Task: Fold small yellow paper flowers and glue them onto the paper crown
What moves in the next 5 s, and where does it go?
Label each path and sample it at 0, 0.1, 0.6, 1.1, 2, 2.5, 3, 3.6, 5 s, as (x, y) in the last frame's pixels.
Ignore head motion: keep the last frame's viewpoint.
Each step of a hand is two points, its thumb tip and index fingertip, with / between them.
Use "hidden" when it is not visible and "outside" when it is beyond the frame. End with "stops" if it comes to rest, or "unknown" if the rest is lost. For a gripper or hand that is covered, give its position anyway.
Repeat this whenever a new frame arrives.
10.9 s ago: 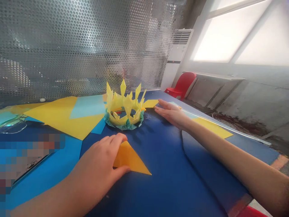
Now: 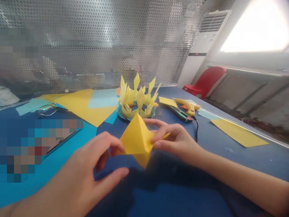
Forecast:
small folded yellow paper square: (138, 140) (141, 139) (145, 137) (146, 141) (141, 147) (142, 148) (142, 150) (143, 153) (137, 138)
right hand: (152, 147)/(153, 144) (153, 139)/(154, 138) (148, 137)/(148, 136) (146, 141)/(147, 139) (146, 143)/(145, 142) (143, 143)/(145, 144) (143, 143)/(146, 145) (145, 147)/(147, 147) (144, 141)/(139, 139)

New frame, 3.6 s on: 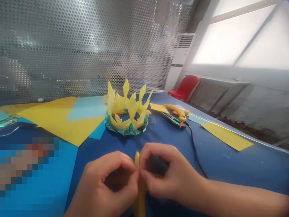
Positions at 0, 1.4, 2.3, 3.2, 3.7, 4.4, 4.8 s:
small folded yellow paper square: (140, 186) (130, 161) (149, 179) (137, 162) (130, 160) (135, 161) (133, 162)
left hand: (135, 170)/(138, 179) (141, 158)/(135, 161) (145, 174)/(143, 191) (138, 154)/(138, 168) (133, 148)/(135, 160) (142, 161)/(147, 170) (145, 165)/(143, 173)
right hand: (143, 173)/(145, 174) (139, 163)/(133, 161) (140, 160)/(145, 170) (142, 156)/(143, 162) (148, 167)/(131, 157) (142, 159)/(146, 164) (141, 159)/(142, 157)

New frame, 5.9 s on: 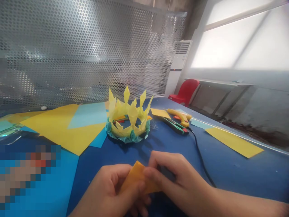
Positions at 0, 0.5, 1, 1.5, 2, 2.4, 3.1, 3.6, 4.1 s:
small folded yellow paper square: (139, 178) (139, 183) (136, 166) (134, 162) (133, 163) (134, 164) (133, 166) (134, 169) (132, 169)
left hand: (153, 178)/(150, 190) (159, 187)/(146, 205) (139, 165)/(134, 176) (146, 171)/(141, 181) (145, 164)/(146, 167) (144, 159)/(146, 168) (142, 159)/(145, 166) (139, 162)/(139, 181) (147, 176)/(142, 185)
right hand: (141, 168)/(157, 184) (145, 183)/(160, 190) (136, 203)/(140, 175) (145, 157)/(149, 159) (153, 152)/(155, 160) (152, 154)/(153, 155) (159, 186)/(148, 186) (144, 198)/(146, 197) (138, 172)/(142, 168)

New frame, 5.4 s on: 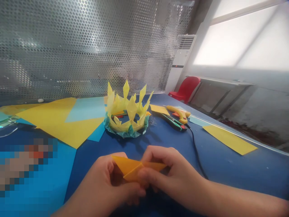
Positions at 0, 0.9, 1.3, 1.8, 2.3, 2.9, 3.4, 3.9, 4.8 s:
small folded yellow paper square: (135, 169) (141, 165) (138, 164) (130, 163) (136, 174) (138, 181) (130, 177) (133, 178) (134, 176)
left hand: (147, 192)/(139, 181) (142, 159)/(136, 179) (135, 155)/(132, 160) (135, 161)/(132, 151) (135, 159)/(132, 163) (139, 165)/(139, 173) (139, 163)/(139, 159) (141, 170)/(135, 159) (137, 164)/(131, 164)
right hand: (134, 175)/(146, 175) (136, 170)/(144, 165) (144, 169)/(141, 170) (138, 166)/(143, 168) (142, 175)/(141, 182) (142, 177)/(142, 185) (137, 174)/(141, 175) (140, 164)/(143, 160) (136, 171)/(138, 165)

